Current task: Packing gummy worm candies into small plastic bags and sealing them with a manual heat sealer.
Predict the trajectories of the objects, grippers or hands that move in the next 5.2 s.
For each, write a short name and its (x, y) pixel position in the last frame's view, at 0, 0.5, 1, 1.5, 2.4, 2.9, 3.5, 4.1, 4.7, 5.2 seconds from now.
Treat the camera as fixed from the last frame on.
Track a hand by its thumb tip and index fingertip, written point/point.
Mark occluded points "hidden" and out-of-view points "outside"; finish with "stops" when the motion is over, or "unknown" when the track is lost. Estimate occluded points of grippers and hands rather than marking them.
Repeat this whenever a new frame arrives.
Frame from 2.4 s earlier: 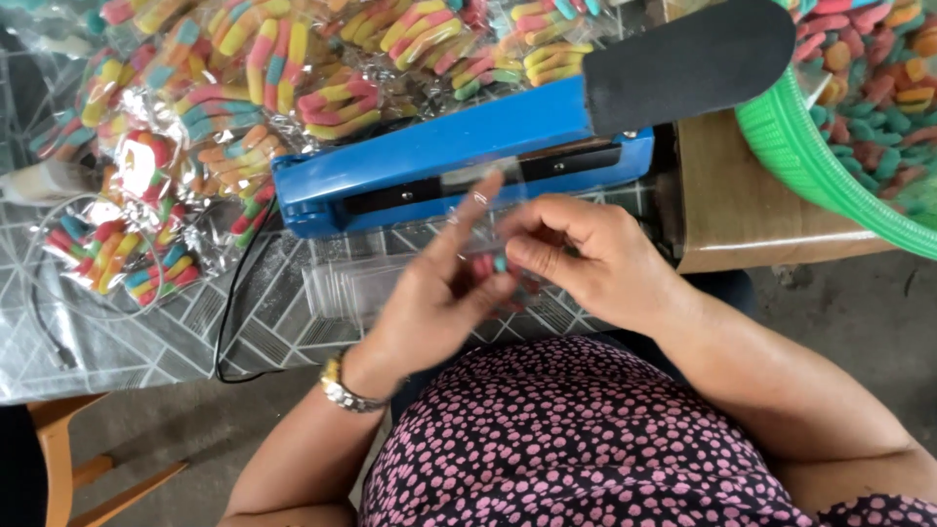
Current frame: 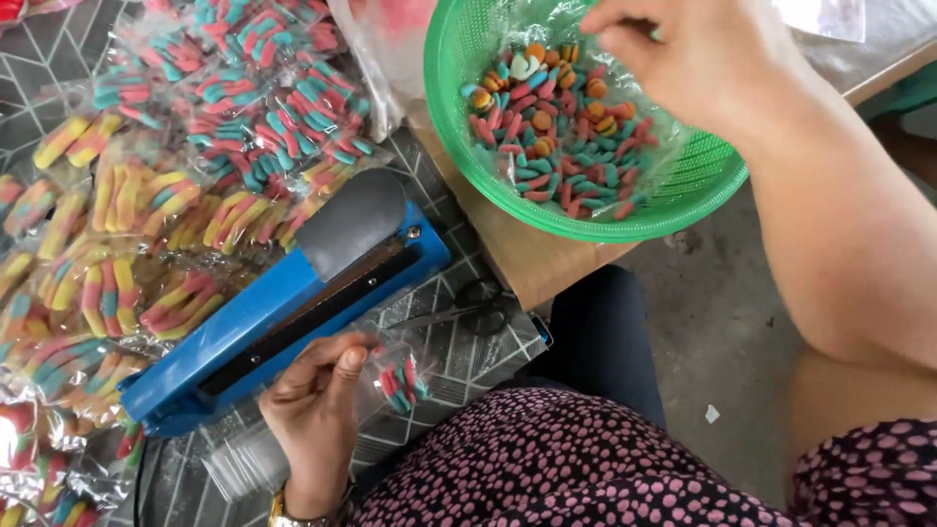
clear bag of short red and blue gummies: (398, 381) (398, 383) (400, 384) (397, 386) (390, 405) stops
clear bag of long multicolored gummy worms: (129, 439) (129, 439) (129, 439) (129, 439) (129, 439) (127, 447) outside (344, 420) (393, 401) (391, 401)
pink and blue gummy worms: hidden hidden (569, 78) (548, 47) (339, 427) (359, 423) (368, 433) (374, 362) (362, 386) (363, 393)
left hand: (361, 350)/(364, 342) (359, 353)/(362, 345) (352, 356)/(353, 348) (354, 354)/(352, 343) (345, 454)/(341, 436) (91, 462)/(56, 477) outside (311, 454)/(274, 385) (377, 433)/(324, 369) (376, 430)/(360, 396)
right hand: (608, 34)/(596, 29) (578, 86)/(542, 73) (585, 98)/(565, 85) (549, 56)/(551, 56) (366, 436)/(342, 437) (388, 413)/(371, 417) (388, 415)/(369, 417) (382, 361)/(387, 348) (377, 389)/(375, 373) (378, 379)/(376, 360)

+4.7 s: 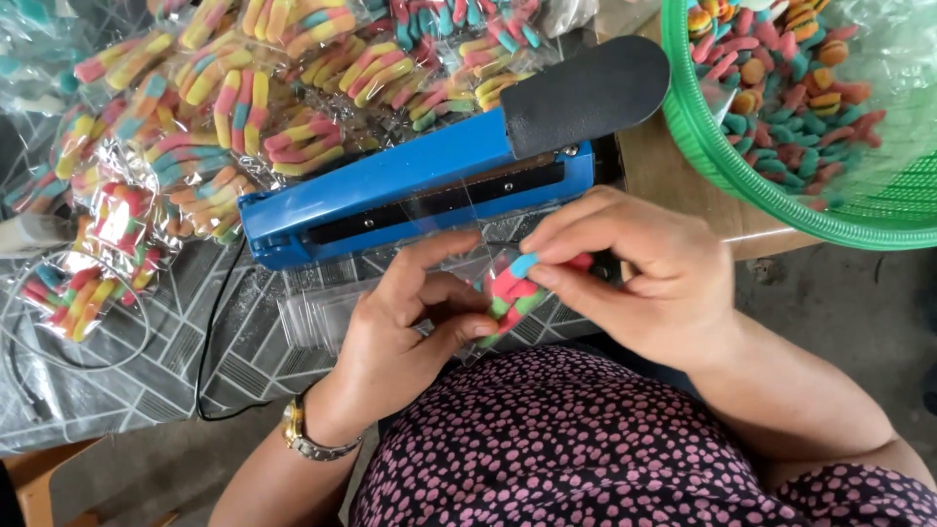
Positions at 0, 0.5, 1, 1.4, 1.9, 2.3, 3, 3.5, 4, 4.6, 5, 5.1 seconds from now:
clear bag of long multicolored gummy worms: (511, 300) (508, 299) (482, 294) (485, 294) (479, 309) (493, 297) (542, 346) (495, 209) (490, 226) (491, 225) (481, 232) (473, 232)
pink and blue gummy worms: (520, 268) (503, 278) (479, 275) (468, 287) (465, 309) (471, 299) (475, 248) (478, 216) (473, 221) (474, 224) (462, 231) (454, 220)
empty clear plastic bag: (444, 209) (444, 209) (444, 209) (444, 209) (444, 209) (444, 209) (444, 209) (444, 209) (444, 209) (406, 244) (345, 309) hidden
left hand: (493, 324)/(469, 239) (494, 321)/(487, 281) (483, 291)/(475, 252) (498, 339)/(474, 319) (493, 327)/(459, 331) (506, 313)/(507, 282) (508, 358)/(513, 354) (527, 228)/(526, 238) (438, 270)/(427, 286) (396, 276)/(409, 293) (365, 304)/(352, 326) (442, 274)/(437, 241)
right hand: (530, 277)/(543, 258) (523, 269)/(529, 249) (490, 299)/(496, 251) (502, 266)/(506, 259) (499, 293)/(502, 278) (520, 265)/(530, 192) (578, 336)/(561, 335) (525, 196)/(515, 182) (488, 226)/(474, 177) (494, 205)/(478, 173) (482, 211)/(461, 179) (474, 211)/(450, 179)

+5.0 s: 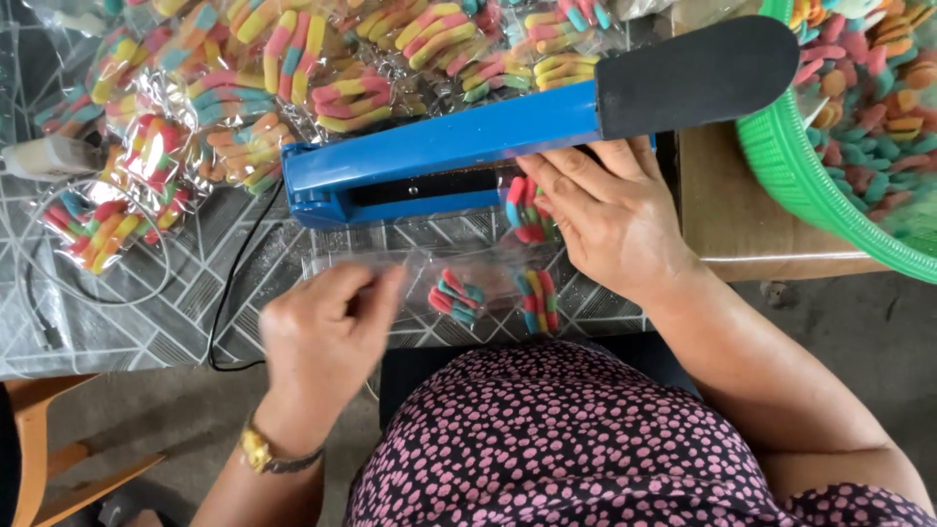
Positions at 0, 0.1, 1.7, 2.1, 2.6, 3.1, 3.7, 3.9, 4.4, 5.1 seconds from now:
left hand: (403, 269)/(387, 289) (486, 249)/(485, 214) (523, 218)/(541, 229) (524, 220)/(531, 235) (525, 220)/(528, 236) (535, 241)/(548, 260) (534, 240)/(553, 260) (535, 239)/(553, 263) (537, 234)/(555, 257) (543, 246)/(553, 256)
right hand: (538, 189)/(522, 151) (530, 187)/(511, 150) (584, 45)/outside (581, 54)/(590, 14) (577, 65)/(565, 26) (576, 65)/(566, 53) (571, 68)/(562, 52) (571, 68)/(565, 53) (573, 66)/(579, 57) (572, 71)/(574, 58)

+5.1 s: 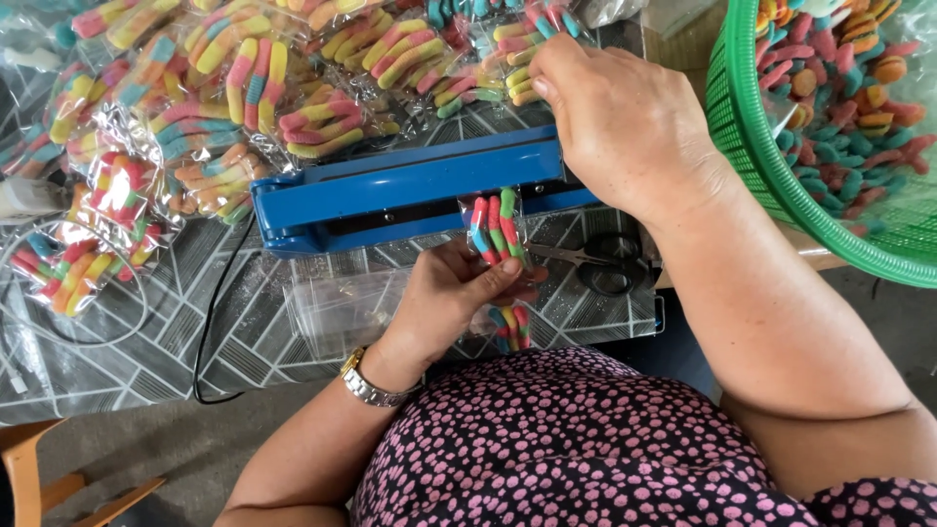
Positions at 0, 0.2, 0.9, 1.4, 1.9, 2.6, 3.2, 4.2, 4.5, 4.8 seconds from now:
right hand: (540, 92)/(542, 76) (540, 89)/(541, 74) (543, 90)/(538, 75) (542, 92)/(543, 76) (550, 78)/(553, 74) (561, 29)/(577, 46) (537, 79)/(553, 79) (550, 84)/(568, 87) stops

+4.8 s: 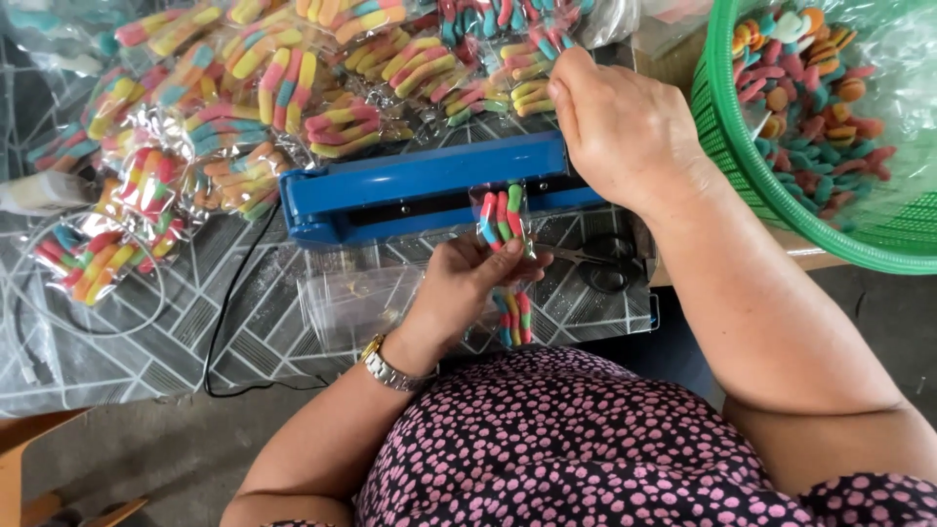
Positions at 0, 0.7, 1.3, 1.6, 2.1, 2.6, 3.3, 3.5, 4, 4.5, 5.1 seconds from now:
clear bag of long multicolored gummy worms: (501, 218) (504, 218) (491, 224) (499, 217) (501, 216) (506, 230) (519, 262) (515, 287) outside (215, 95) (215, 95)
pink and blue gummy worms: (486, 220) (487, 221) (485, 226) (484, 220) (486, 219) (490, 235) (501, 265) (488, 294) hidden hidden hidden
left hand: (524, 248)/(540, 261) (524, 246)/(527, 245) (524, 248)/(522, 252) (523, 242)/(525, 248) (527, 240)/(527, 244) (529, 258)/(529, 256) (536, 299)/(543, 276) (508, 325)/(498, 319) (20, 121)/outside (195, 112)/(182, 82) (500, 315)/(510, 316)
right hand: (555, 90)/(570, 94) (607, 241)/(603, 232) (513, 214)/(479, 183) (568, 200)/(529, 176) (530, 179)/(529, 173) (529, 194)/(532, 178) (549, 229)/(563, 192) (574, 241)/(592, 205) (554, 279)/(554, 258) (543, 313)/(563, 311) (627, 264)/(620, 262)

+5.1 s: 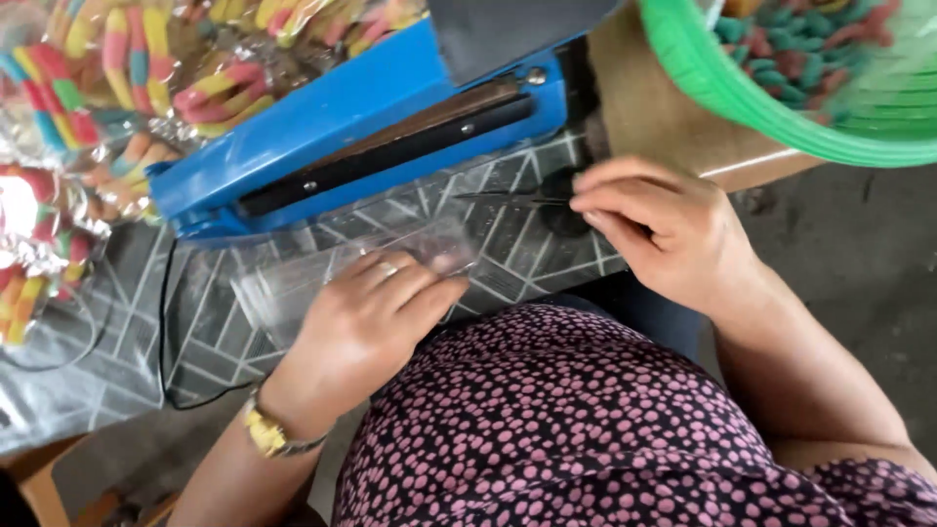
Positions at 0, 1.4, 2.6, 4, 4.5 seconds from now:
clear bag of short red and blue gummies: hidden (470, 276) (506, 263) (470, 287) (474, 290)
left hand: (450, 291)/(461, 291) (428, 263)/(414, 246) (527, 293)/(518, 270) (488, 251)/(488, 245) (495, 250)/(492, 245)
right hand: (587, 208)/(578, 208) (483, 302)/(496, 289) (527, 251)/(555, 245) outside outside

